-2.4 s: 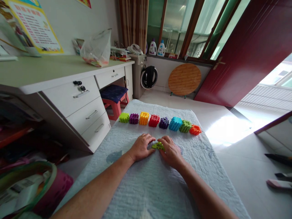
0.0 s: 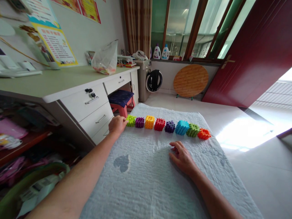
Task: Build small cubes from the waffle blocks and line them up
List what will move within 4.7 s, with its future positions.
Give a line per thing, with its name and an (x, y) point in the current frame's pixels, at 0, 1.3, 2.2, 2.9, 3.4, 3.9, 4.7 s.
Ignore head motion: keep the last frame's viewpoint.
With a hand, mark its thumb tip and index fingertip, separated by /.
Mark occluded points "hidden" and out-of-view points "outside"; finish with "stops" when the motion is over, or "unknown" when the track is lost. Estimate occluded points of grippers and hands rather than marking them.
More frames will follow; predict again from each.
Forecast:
small bunch of lime green waffle blocks: (130, 119) (131, 119) (131, 119) (134, 123) hidden hidden hidden
lime green waffle block stack: (131, 122) (131, 122) (131, 122) (134, 126) (135, 134) (138, 141) (144, 148)
purple waffle block stack: (140, 122) (140, 122) (140, 122) (143, 126) (144, 126) (148, 134) (159, 139)
orange waffle block stack: (204, 134) (204, 134) (204, 134) (198, 137) (195, 140) (195, 141) (172, 146)
left hand: (128, 121)/(125, 121) (150, 147)/(149, 150) (126, 113)/(121, 112) (131, 117)/(133, 118) (140, 123)/(139, 122) (144, 124)/(145, 126) (152, 125)/(149, 116)
right hand: (172, 154)/(169, 146) (174, 153)/(171, 149) (219, 132)/(216, 131) (203, 133)/(200, 132) (195, 136)/(198, 135) (193, 136)/(198, 133) (168, 155)/(168, 138)

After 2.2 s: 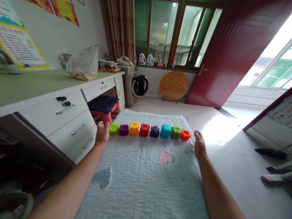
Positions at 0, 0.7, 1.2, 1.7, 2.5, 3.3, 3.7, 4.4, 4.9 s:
lime green waffle block stack: (114, 130) (117, 135) (118, 143) (120, 151) (128, 157) (127, 160) (116, 168) stops
purple waffle block stack: (124, 130) (127, 133) (128, 133) (133, 142) (144, 146) hidden hidden hidden hidden
yellow waffle block stack: (134, 128) (137, 128) (138, 129) (137, 129) (136, 128) (152, 154) (155, 202) stops
red waffle block stack: (145, 130) (146, 129) (146, 130) (146, 130) (146, 130) (151, 137) (147, 153) (137, 164) (137, 164)
dark violet waffle block stack: (155, 131) (155, 131) (155, 131) (154, 130) (154, 130) (156, 130) (148, 128) (145, 130) hidden
light blue waffle block stack: (166, 131) (164, 130) (164, 131) (163, 131) (163, 131) (164, 128) (153, 137) (150, 144) (155, 145)
olive green waffle block stack: (175, 133) (172, 132) (172, 132) (171, 133) (171, 133) (172, 136) (170, 139) (162, 154) hidden
orange waffle block stack: (185, 135) (180, 139) (178, 142) (177, 143) (152, 152) (135, 170) (135, 170) hidden hidden
pile of mixed-colour waffle blocks: hidden hidden hidden hidden hidden (147, 152) (146, 157) (144, 162) (142, 165)
left hand: (107, 122)/(102, 121) (113, 125)/(117, 126) (123, 131)/(123, 130) (127, 132)/(128, 133) (136, 132)/(132, 123) (145, 148)/(147, 148) (138, 134)/(138, 131) (136, 134)/(136, 131) (138, 132)/(143, 132)
right hand: (197, 133)/(195, 131) (184, 134)/(182, 134) (177, 138)/(181, 137) (176, 138)/(181, 134) (151, 161)/(152, 144) (165, 126)/(167, 125) (149, 150)/(148, 144) (145, 133)/(148, 128) (140, 154)/(134, 143)

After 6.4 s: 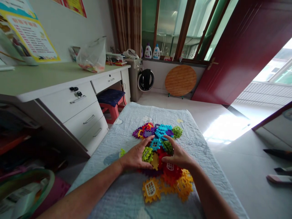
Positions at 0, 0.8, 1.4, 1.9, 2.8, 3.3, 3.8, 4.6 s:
pile of mixed-colour waffle blocks: (159, 153) (157, 153) (157, 152) (159, 152) (154, 155) (155, 157) (158, 158) (157, 160)
left hand: (153, 170)/(154, 137) (150, 138)/(145, 123) (151, 151)/(152, 126) (160, 143)/(152, 120) (144, 121)/(147, 122) (147, 180)/(147, 139) (152, 155)/(149, 131) (147, 135)/(146, 133)
right hand: (163, 159)/(165, 136) (172, 129)/(172, 124) (163, 133)/(165, 126) (171, 129)/(169, 123) (158, 124)/(158, 121) (150, 128)/(152, 123) (159, 135)/(156, 129) (174, 135)/(171, 131)

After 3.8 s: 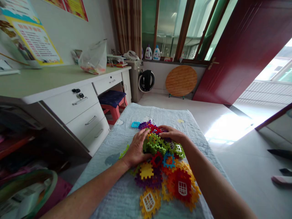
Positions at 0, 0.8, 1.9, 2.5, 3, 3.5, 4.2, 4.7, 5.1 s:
pile of mixed-colour waffle blocks: (159, 158) (158, 160) (158, 153) (156, 150) (156, 146) (154, 147) (155, 150) stops
left hand: (153, 155)/(150, 131) (148, 136)/(147, 133) (153, 187)/(156, 156) (160, 149)/(156, 133) (151, 126)/(148, 121) (149, 127)/(144, 123) (148, 146)/(148, 128) (142, 142)/(147, 131) (137, 136)/(137, 130)
right hand: (159, 135)/(156, 130) (174, 135)/(172, 131) (167, 172)/(166, 147) (163, 136)/(163, 134) (170, 133)/(171, 125) (161, 145)/(164, 128) (158, 145)/(153, 138) (148, 148)/(147, 150) (162, 128)/(161, 126)

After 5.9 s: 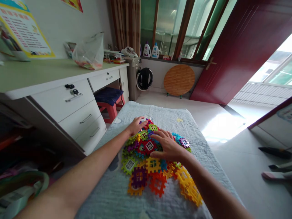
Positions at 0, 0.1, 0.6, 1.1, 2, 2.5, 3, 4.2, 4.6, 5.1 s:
pile of mixed-colour waffle blocks: (155, 156) (154, 155) (156, 157) (159, 158) (150, 160) (150, 165) (155, 164) (156, 168) stops
left hand: (147, 121)/(145, 118) (151, 120)/(148, 119) (149, 134)/(150, 133) (152, 174)/(156, 156) (133, 152)/(135, 139) (128, 141)/(130, 134) (153, 129)/(148, 124) (137, 153)/(143, 151) (145, 155)/(152, 148) (138, 160)/(155, 149)
right hand: (150, 158)/(149, 138) (147, 174)/(145, 143) (166, 148)/(164, 136) (174, 137)/(174, 135) (144, 126)/(147, 122) (152, 143)/(145, 144) (178, 144)/(176, 141) (182, 158)/(177, 159) (163, 161)/(157, 152) (180, 148)/(177, 146)

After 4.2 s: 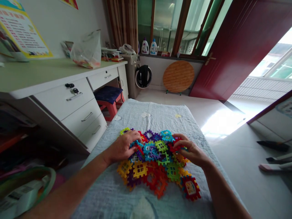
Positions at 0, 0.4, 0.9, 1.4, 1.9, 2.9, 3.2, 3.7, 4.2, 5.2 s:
left hand: (136, 147)/(142, 145) (143, 148)/(150, 141) (137, 152)/(153, 142) (135, 147)/(146, 134) (136, 136)/(137, 132) (134, 138)/(137, 132) (135, 138)/(138, 133) (135, 138)/(138, 133) (135, 143)/(137, 134) (136, 205)/(136, 153)
right hand: (179, 150)/(174, 151) (161, 153)/(155, 145) (177, 142)/(175, 140) (175, 140)/(174, 136) (166, 142)/(163, 136) (171, 144)/(168, 141) (168, 143)/(168, 142) (175, 141)/(171, 136) (190, 218)/(183, 165) (174, 195)/(177, 155)

